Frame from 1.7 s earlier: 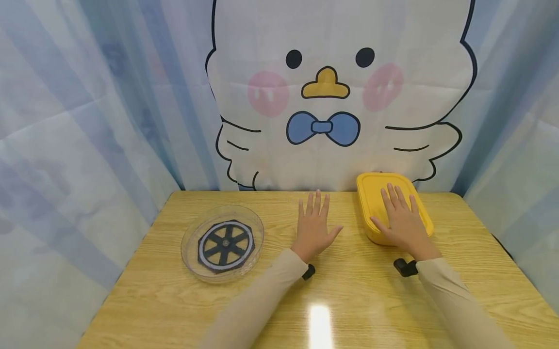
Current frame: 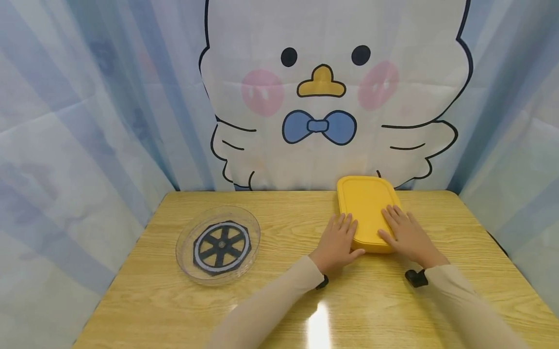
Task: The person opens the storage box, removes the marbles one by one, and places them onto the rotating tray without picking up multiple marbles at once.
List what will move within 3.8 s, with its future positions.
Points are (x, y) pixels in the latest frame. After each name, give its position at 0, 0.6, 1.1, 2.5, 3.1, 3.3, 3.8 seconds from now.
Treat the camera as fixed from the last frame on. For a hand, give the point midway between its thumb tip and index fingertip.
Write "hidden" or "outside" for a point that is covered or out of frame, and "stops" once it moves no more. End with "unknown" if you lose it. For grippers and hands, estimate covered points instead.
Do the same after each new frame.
yellow storage box: (370, 222) (348, 229) (331, 231) (310, 233) stops
yellow box lid: (369, 209) (348, 216) (331, 220) (310, 222) stops
left hand: (361, 235) (339, 244) (320, 248) (289, 244) (289, 244) unknown
right hand: (380, 220) (358, 227) (340, 229) (315, 233) (306, 251) (303, 254) (305, 257)

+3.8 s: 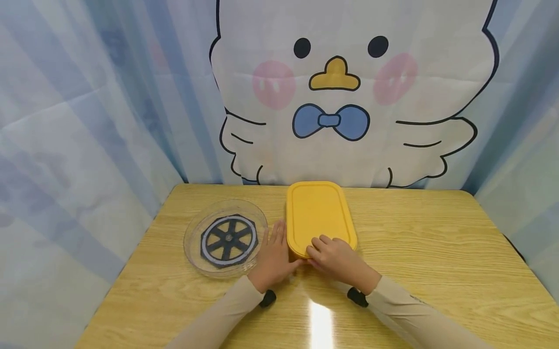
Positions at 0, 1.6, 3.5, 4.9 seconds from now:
yellow box lid: (321, 218) (354, 181) (419, 240) (422, 241)
right hand: (313, 255) (373, 182) (446, 230) (345, 220)

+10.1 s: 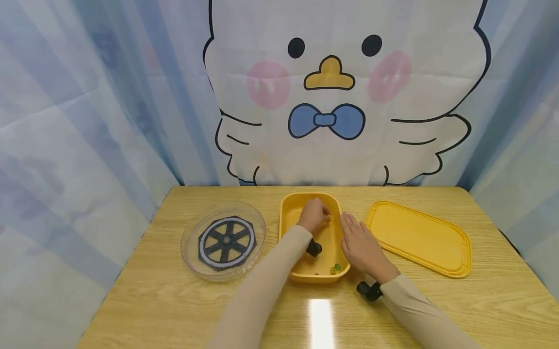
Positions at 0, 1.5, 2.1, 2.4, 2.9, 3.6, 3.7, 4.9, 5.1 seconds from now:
yellow-green marble: (330, 219) (262, 204) (243, 215) (242, 216) (244, 218) stops
left hand: (331, 215) (266, 204) (248, 214) (246, 216) (247, 217) stops

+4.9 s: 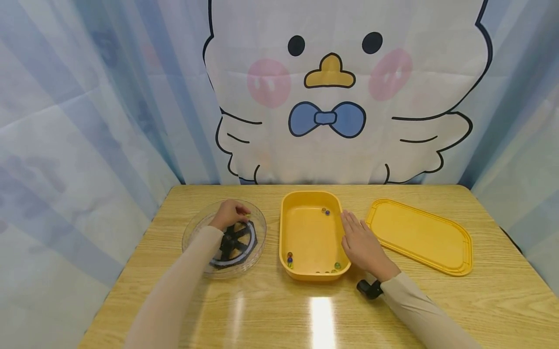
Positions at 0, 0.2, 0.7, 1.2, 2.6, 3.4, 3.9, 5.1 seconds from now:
left hand: (251, 216) (251, 216) (251, 216) (252, 216) (278, 195) (328, 203) (326, 210) (333, 217)

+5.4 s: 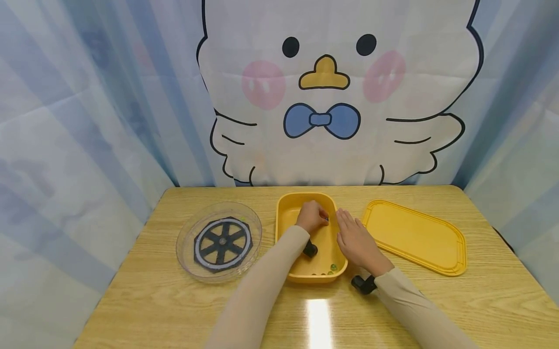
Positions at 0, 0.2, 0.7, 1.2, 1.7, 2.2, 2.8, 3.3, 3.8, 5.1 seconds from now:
dark blue marble: (327, 221) (327, 221) (326, 221) (326, 213) (322, 214) (291, 212) (243, 214) (231, 219) stops
left hand: (330, 219) (329, 219) (328, 219) (329, 212) (326, 215) (296, 215) (248, 215) (235, 219) stops

